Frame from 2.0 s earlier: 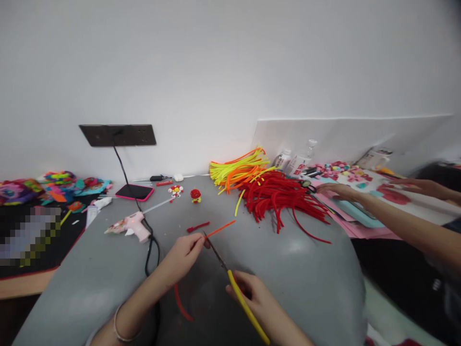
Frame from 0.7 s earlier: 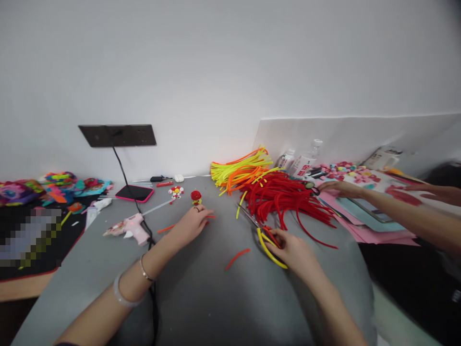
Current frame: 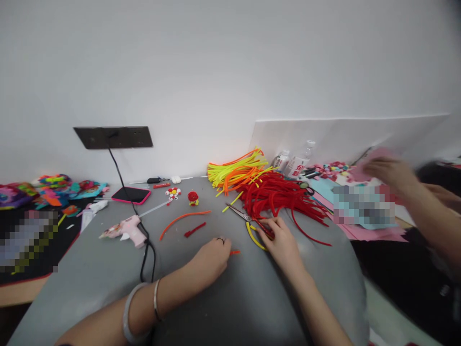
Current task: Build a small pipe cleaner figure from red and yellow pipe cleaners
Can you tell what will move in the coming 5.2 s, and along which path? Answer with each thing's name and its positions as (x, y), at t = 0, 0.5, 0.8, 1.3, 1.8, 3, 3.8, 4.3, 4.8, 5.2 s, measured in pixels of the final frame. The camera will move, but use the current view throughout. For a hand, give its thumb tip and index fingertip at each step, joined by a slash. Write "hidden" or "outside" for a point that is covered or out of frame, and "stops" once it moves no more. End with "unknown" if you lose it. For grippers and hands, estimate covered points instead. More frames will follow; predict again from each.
short orange pipe cleaner piece: (231, 254) (195, 231) (177, 241) (177, 233) (190, 233) (190, 240) (194, 244) (197, 243) (199, 243) (202, 240)
left hand: (219, 254)/(228, 256) (205, 229)/(204, 229) (198, 236)/(197, 236) (195, 229)/(195, 229) (204, 235)/(206, 237) (203, 232)/(206, 231) (203, 238)/(202, 239) (204, 243)/(203, 243) (207, 248)/(206, 245) (205, 247)/(204, 240)
right hand: (260, 228)/(259, 223) (218, 246)/(216, 233) (202, 239)/(202, 238) (205, 228)/(205, 227) (206, 232)/(208, 230) (211, 237)/(212, 231) (221, 236)/(223, 229) (212, 238)/(216, 224) (212, 243)/(211, 230) (215, 240)/(220, 240)

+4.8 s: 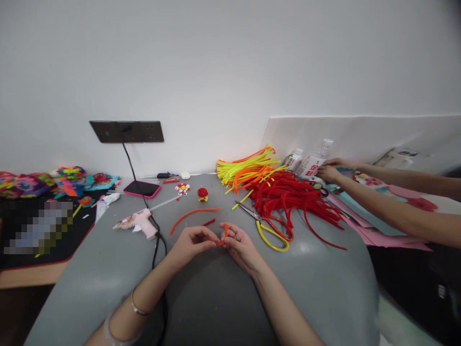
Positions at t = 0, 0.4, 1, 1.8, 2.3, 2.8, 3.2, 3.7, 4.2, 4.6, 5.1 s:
left hand: (218, 244)/(217, 241) (216, 242)/(215, 236) (215, 243)/(217, 237) (213, 237)/(216, 231) (215, 240)/(217, 237) (213, 238)/(208, 241) (214, 241)/(210, 245) (213, 242)/(208, 245) (216, 238)/(211, 241) (214, 241)/(210, 243) (213, 244)/(214, 247)
right hand: (223, 239)/(221, 226) (227, 236)/(230, 236) (216, 245)/(220, 243) (218, 238)/(222, 238) (217, 240)/(221, 242) (217, 241)/(222, 243) (216, 242)/(220, 241) (211, 245)/(213, 245) (215, 243)/(214, 245) stops

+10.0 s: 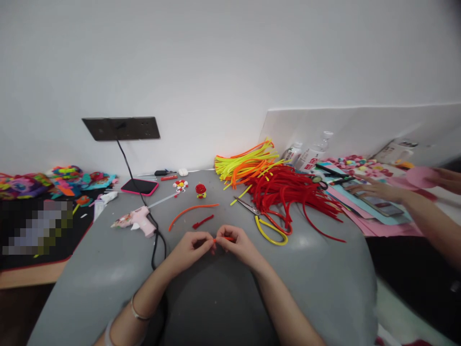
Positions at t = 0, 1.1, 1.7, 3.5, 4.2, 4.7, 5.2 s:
yellow and red handled scissors: (259, 218) (261, 219) (265, 209) (234, 276) (231, 275) (232, 274) (254, 253)
short orange pipe cleaner piece: (217, 240) (215, 229) (213, 218) (216, 225) (215, 227) (215, 227) (218, 230)
tiny orange pipe cleaner offcut: hidden (225, 226) (222, 215) (228, 222) (226, 223) (225, 222) (241, 228)
left hand: (215, 240)/(214, 253) (213, 234)/(214, 242) (212, 223)/(212, 231) (216, 228)/(212, 238) (217, 230)/(213, 242) (220, 231)/(216, 242) (220, 231)/(220, 237)
right hand: (214, 238)/(219, 242) (275, 230)/(270, 223) (266, 219)/(258, 220) (229, 292)/(228, 292) (220, 282)/(220, 292) (222, 277)/(223, 293) (244, 250)/(245, 265)

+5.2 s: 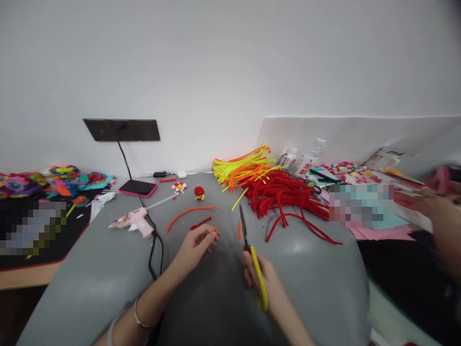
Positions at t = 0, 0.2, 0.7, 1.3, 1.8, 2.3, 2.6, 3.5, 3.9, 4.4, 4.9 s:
yellow and red handled scissors: (251, 254) (255, 234) (253, 218) stops
short orange pipe cleaner piece: (216, 232) (214, 232) (218, 242) (215, 245) (215, 244) (214, 242) (214, 242) (216, 242) (215, 241) (212, 236) (211, 194)
left hand: (218, 232)/(218, 239) (216, 234)/(217, 242) (219, 242)/(213, 255) (213, 246)/(213, 254) (213, 242)/(212, 251) (210, 241)/(210, 249) (210, 241)/(209, 251) (213, 241)/(215, 242) (214, 240)/(212, 246) (211, 234)/(209, 243) (199, 202)/(199, 184)
right hand: (241, 252)/(241, 267) (254, 236)/(256, 236) (221, 239)/(218, 236) (217, 244)/(216, 248) (218, 241)/(215, 247) (218, 240)/(216, 244) (216, 240)/(217, 248) (217, 236)/(219, 244) (215, 237)/(217, 245) (211, 235)/(213, 239) (211, 194)/(215, 197)

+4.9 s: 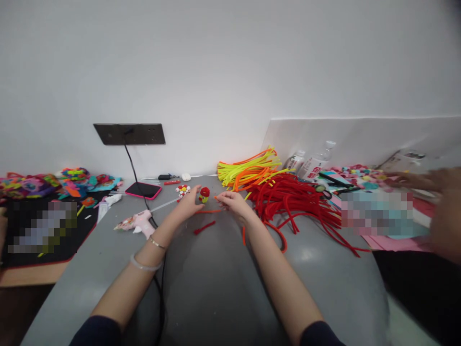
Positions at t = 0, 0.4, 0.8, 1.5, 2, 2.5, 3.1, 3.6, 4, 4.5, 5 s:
short orange pipe cleaner piece: (215, 198) (217, 197) (218, 196) (214, 199) (213, 200) (216, 200) (209, 212) (190, 227) (184, 245) (177, 223) (189, 202)
small slim red tool: (172, 183) (172, 183) (172, 183) (172, 183) (172, 183) (172, 183) (172, 183) (172, 183) (169, 184) (173, 171) (221, 194)
left hand: (204, 205)/(204, 187) (211, 190)/(207, 185) (215, 190)/(214, 193) (210, 194)/(212, 190) (209, 194)/(210, 189) (209, 200)/(207, 187) (209, 215)/(209, 217) (188, 226)/(187, 233) (181, 245)/(181, 249) (175, 222)/(172, 232) (187, 202)/(187, 210)
right hand: (215, 197)/(219, 201) (215, 195)/(219, 198) (217, 193)/(218, 196) (214, 199)/(214, 201) (214, 200)/(214, 202) (216, 198)/(219, 200) (208, 212)/(210, 214) (203, 173)/(207, 184) (174, 183)/(173, 183) (171, 177)/(168, 173) (218, 199)/(219, 199)

